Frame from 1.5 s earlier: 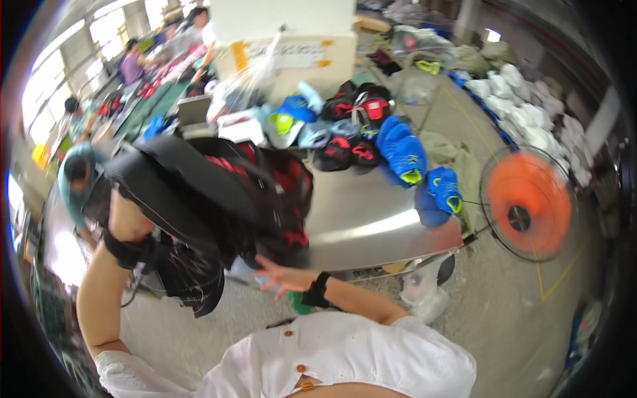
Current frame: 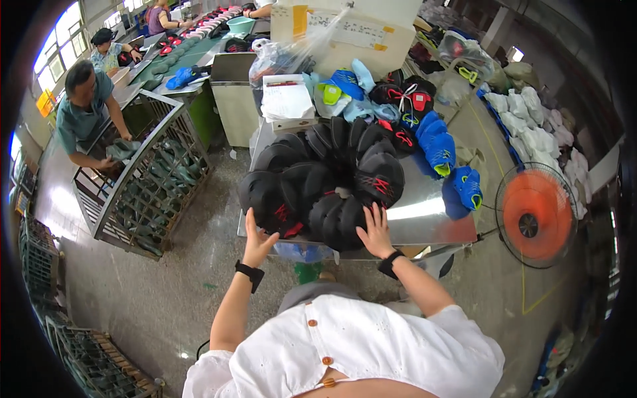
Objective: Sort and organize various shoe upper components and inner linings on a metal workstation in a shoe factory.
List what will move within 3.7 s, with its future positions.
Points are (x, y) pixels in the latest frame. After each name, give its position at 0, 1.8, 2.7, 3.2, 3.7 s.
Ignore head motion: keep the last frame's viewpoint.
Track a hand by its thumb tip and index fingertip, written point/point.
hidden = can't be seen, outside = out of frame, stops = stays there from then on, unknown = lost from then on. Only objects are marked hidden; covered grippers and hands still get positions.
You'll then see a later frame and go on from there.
ring-shaped bundle of black shoe uppers: (328, 181) (324, 165) (311, 161) (303, 157) (312, 164)
left hand: (274, 231)/(249, 209) (279, 193)/(273, 186) (263, 195)/(249, 179) (273, 199)/(267, 181) (99, 198)/(131, 210)
right hand: (357, 230)/(366, 208) (327, 215)/(342, 198) (344, 220)/(340, 207) (336, 222)/(331, 199) (330, 222)/(335, 209)

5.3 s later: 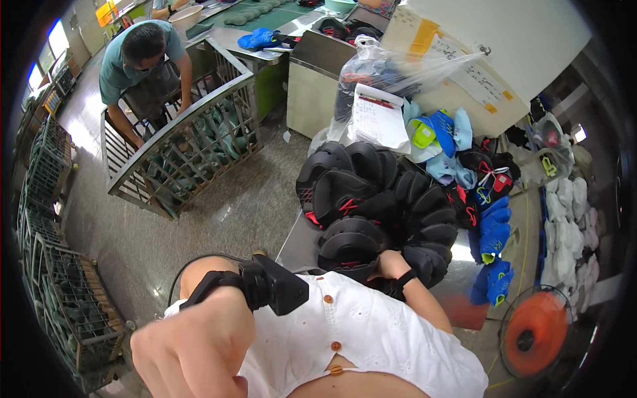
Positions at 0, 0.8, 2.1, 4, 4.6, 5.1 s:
ring-shaped bundle of black shoe uppers: (378, 212) (378, 216) (387, 226) (384, 222) stops
larger stack of blue shoe uppers: (494, 229) (494, 229) (494, 229) (496, 232) (491, 243) (463, 270)
smaller stack of blue shoe uppers: (498, 281) (498, 281) (498, 281) (488, 283) (484, 280) (460, 303)
left hand: outside/(218, 389) (381, 287)/(391, 270) (320, 250)/(315, 229) (487, 230)/(482, 198) (485, 249)/(482, 242) (457, 284)/(457, 274)
right hand: (368, 281)/(376, 264) (364, 280)/(372, 264) (382, 283)/(390, 266) (495, 282)/(498, 277) (492, 278)/(492, 278) (459, 308)/(473, 288)

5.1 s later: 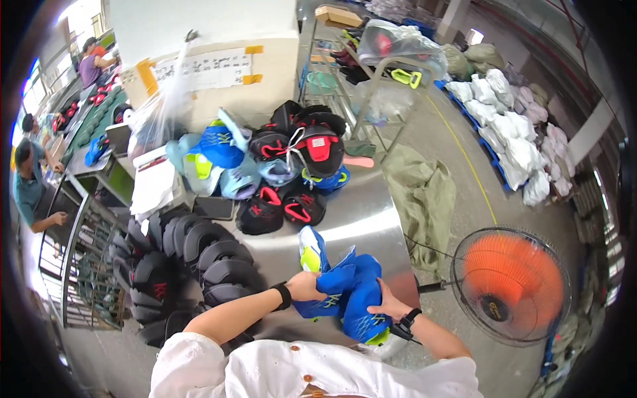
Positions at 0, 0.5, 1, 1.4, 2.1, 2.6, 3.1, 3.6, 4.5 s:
larger stack of blue shoe uppers: (320, 279) (325, 270) (269, 383) outside (230, 338) (182, 301) (164, 323) (155, 312) (142, 353)
smaller stack of blue shoe uppers: (365, 303) (346, 314) (380, 328) (267, 344) (339, 295) (334, 291) (334, 291) (334, 291) (327, 287)
left hand: (324, 297)/(323, 283) (322, 293)/(328, 275) (260, 375)/(265, 365) (211, 387)/(220, 379) (213, 344)/(214, 322) (177, 331)/(165, 312) (171, 366)/(157, 353) (163, 355)/(147, 339) (161, 374)/(148, 361)
right hand: (367, 311)/(379, 276) (361, 310)/(366, 292) (379, 332)/(416, 314) (276, 357)/(322, 330) (355, 291)/(365, 271) (347, 230)/(343, 207) (334, 154)/(326, 144) (340, 167)/(331, 159) (341, 291)/(360, 257)

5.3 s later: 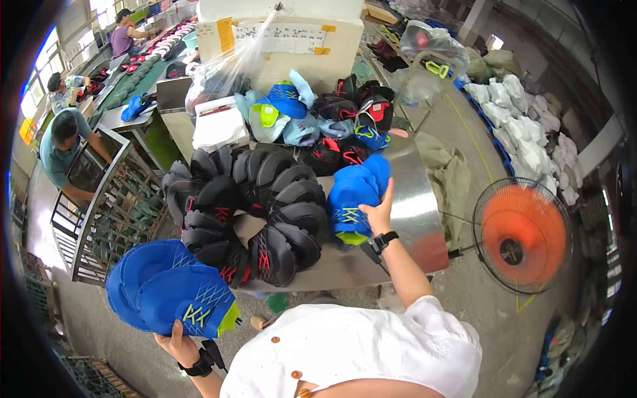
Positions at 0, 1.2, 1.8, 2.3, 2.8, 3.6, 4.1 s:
larger stack of blue shoe uppers: (171, 289) (159, 324) (164, 326) (153, 287) (168, 293) (185, 312) (183, 316)
smaller stack of blue shoe uppers: (356, 199) (277, 209) (285, 208) stops
left hand: (176, 320)/(159, 308) (167, 344)/(160, 338) (176, 347)/(167, 340) (157, 311)/(150, 303) (172, 318)/(165, 306) (192, 335)/(185, 329) (190, 338)/(183, 331)
right hand: (362, 203)/(392, 179) (304, 216)/(303, 214) (311, 215)/(309, 214) (311, 221)/(309, 220) (308, 219)/(305, 217) stops

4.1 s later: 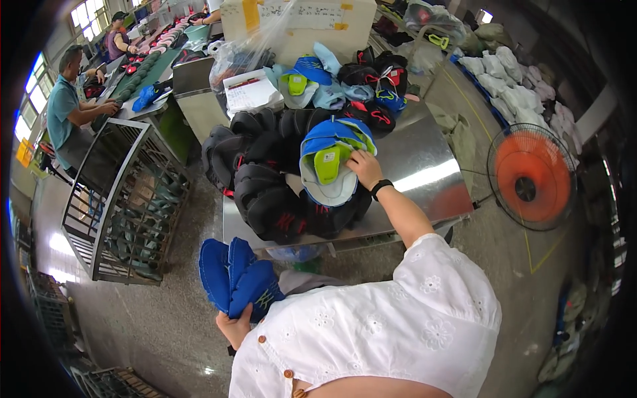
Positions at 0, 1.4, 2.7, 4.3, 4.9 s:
larger stack of blue shoe uppers: (239, 281) (243, 268) stops
left hand: (249, 305)/(240, 298) (250, 287)/(238, 277) (252, 289)/(239, 278) (251, 286)/(239, 278) (246, 288)/(235, 280)

